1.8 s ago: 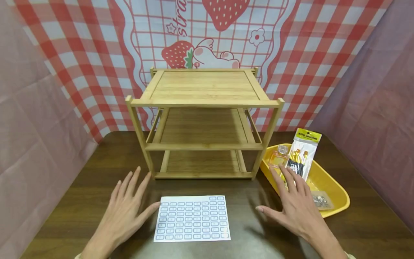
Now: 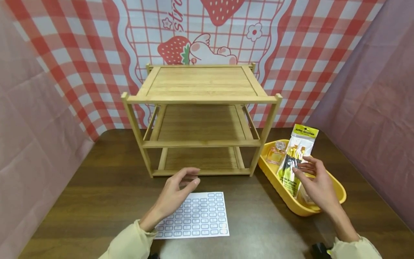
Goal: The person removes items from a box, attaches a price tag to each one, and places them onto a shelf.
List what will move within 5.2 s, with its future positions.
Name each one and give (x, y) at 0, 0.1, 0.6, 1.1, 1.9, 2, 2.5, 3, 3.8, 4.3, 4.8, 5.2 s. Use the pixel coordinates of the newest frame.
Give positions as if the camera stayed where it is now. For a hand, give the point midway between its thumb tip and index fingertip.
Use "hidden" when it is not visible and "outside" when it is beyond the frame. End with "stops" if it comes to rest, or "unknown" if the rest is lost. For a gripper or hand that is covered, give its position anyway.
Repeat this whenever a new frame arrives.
left hand: (203, 175) (207, 175) (223, 177) (235, 179) (244, 180) (245, 180) (253, 179) (260, 179) (266, 178) (270, 181) (273, 181) (277, 180)
right hand: (302, 162) (302, 163) (305, 162) (307, 161) (307, 162) (308, 162) (310, 163) (310, 164) (308, 162) (307, 163) (306, 163) (303, 164)

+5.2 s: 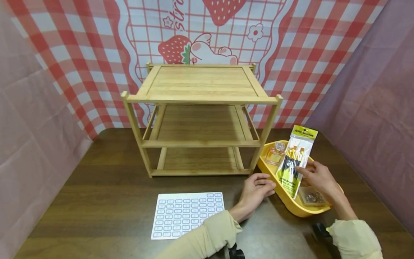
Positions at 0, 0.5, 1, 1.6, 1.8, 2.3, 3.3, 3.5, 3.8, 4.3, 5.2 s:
pack of artist paint brushes: (295, 159) (295, 159) (295, 160) (295, 159) (295, 160) (296, 160) (302, 156) (304, 154) (307, 151) (310, 149) (298, 167)
left hand: (276, 180) (278, 181) (279, 179) (279, 178) (280, 178) (279, 179) (279, 178) (279, 178) (279, 178) (277, 178) (266, 179)
right hand: (302, 165) (301, 165) (302, 165) (302, 167) (303, 167) (304, 166) (308, 161) (311, 160) (314, 157) (316, 157) (306, 173)

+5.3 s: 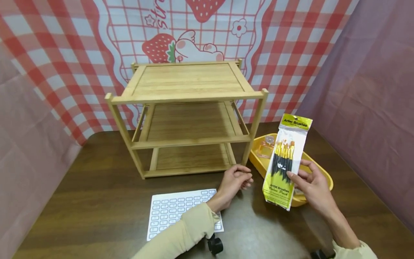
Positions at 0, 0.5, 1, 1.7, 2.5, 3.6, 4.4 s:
pack of artist paint brushes: (285, 161) (279, 169) (272, 177) (262, 192) (246, 194) (240, 200) (238, 202)
left hand: (255, 173) (240, 172) (223, 169) (208, 169) (198, 168) (187, 170) (176, 173)
right hand: (293, 167) (286, 174) (279, 183) (269, 196) (254, 197) (248, 200) (246, 202)

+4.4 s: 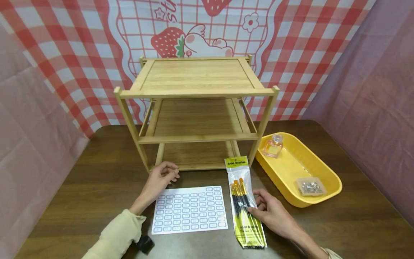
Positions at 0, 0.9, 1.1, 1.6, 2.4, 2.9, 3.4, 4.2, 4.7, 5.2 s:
left hand: (182, 169) (178, 171) (178, 170) (173, 172) (168, 178) (168, 182) (167, 186) (167, 191) stops
right hand: (251, 201) (253, 201) (254, 200) (250, 194) (231, 187) (225, 187) (221, 186) stops

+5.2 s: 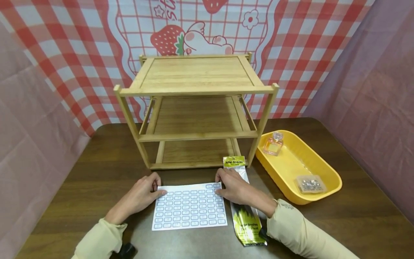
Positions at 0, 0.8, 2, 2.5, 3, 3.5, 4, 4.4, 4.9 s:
left hand: (167, 188) (167, 186) (167, 182) (168, 181) (173, 176) (187, 172) (202, 175) (207, 177) (210, 178)
right hand: (220, 186) (220, 181) (224, 180) (225, 179) (225, 179) (224, 179) (222, 179) stops

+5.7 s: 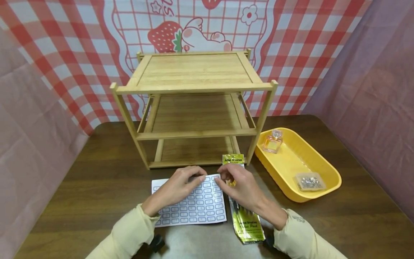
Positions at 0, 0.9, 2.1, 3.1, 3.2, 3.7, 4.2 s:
right hand: (221, 176) (216, 180) (215, 181) (216, 181) (216, 181) (216, 183) (214, 184)

